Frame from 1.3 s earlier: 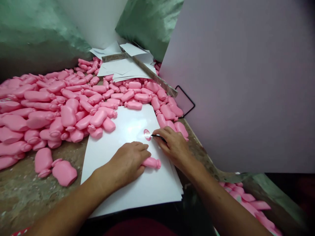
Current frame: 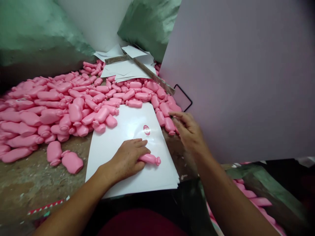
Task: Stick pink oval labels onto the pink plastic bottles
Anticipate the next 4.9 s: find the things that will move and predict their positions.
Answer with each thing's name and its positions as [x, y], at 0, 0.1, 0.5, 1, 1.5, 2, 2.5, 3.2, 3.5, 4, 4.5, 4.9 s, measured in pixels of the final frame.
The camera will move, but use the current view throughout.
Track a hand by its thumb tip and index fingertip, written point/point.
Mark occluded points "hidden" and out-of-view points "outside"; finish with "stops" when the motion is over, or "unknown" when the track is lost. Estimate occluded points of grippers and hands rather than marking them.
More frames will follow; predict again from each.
pink plastic bottle: [149, 159] [149, 161] [149, 160] [127, 142] [105, 181] [111, 196] [121, 187] [121, 187] [122, 187] [121, 186] [123, 184] [122, 189]
pink oval label: [147, 130] [147, 130] [147, 130] [142, 134] [135, 161] [143, 174] [131, 193] [127, 188] [127, 187] [128, 187] [128, 184] [126, 186]
black-handled pick tool: [174, 118] [160, 132] [152, 136] [153, 143] [142, 172] [166, 175] [151, 189] [143, 180] stops
left hand: [142, 161]/[149, 160] [142, 161]/[149, 161] [142, 163]/[150, 158] [136, 150]/[140, 140] [112, 179]/[118, 169] [116, 196]/[124, 180] [114, 173]/[125, 166] [109, 173]/[124, 166] [109, 173]/[123, 165] [120, 179]/[124, 165] [136, 205]/[128, 163] [130, 219]/[127, 166]
right hand: [171, 120]/[165, 115] [161, 130]/[155, 126] [152, 137]/[146, 135] [157, 144]/[146, 140] [144, 175]/[133, 163] [146, 178]/[149, 173] [130, 191]/[135, 195] [125, 182]/[134, 189] [125, 181]/[135, 188] [126, 181]/[132, 186] [127, 181]/[132, 187] [126, 182]/[130, 186]

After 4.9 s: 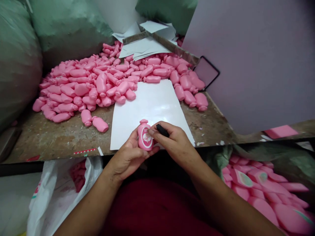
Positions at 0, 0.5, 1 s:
pink plastic bottle: [145, 136] [143, 135] [137, 141]
pink oval label: [147, 137] [143, 137] [136, 143]
black-handled pick tool: [162, 130] [171, 131] [164, 124]
left hand: [153, 153]/[148, 122] [155, 140]/[148, 125] [140, 142]/[141, 131]
right hand: [148, 130]/[151, 136] [155, 130]/[158, 128] [147, 125]/[154, 127]

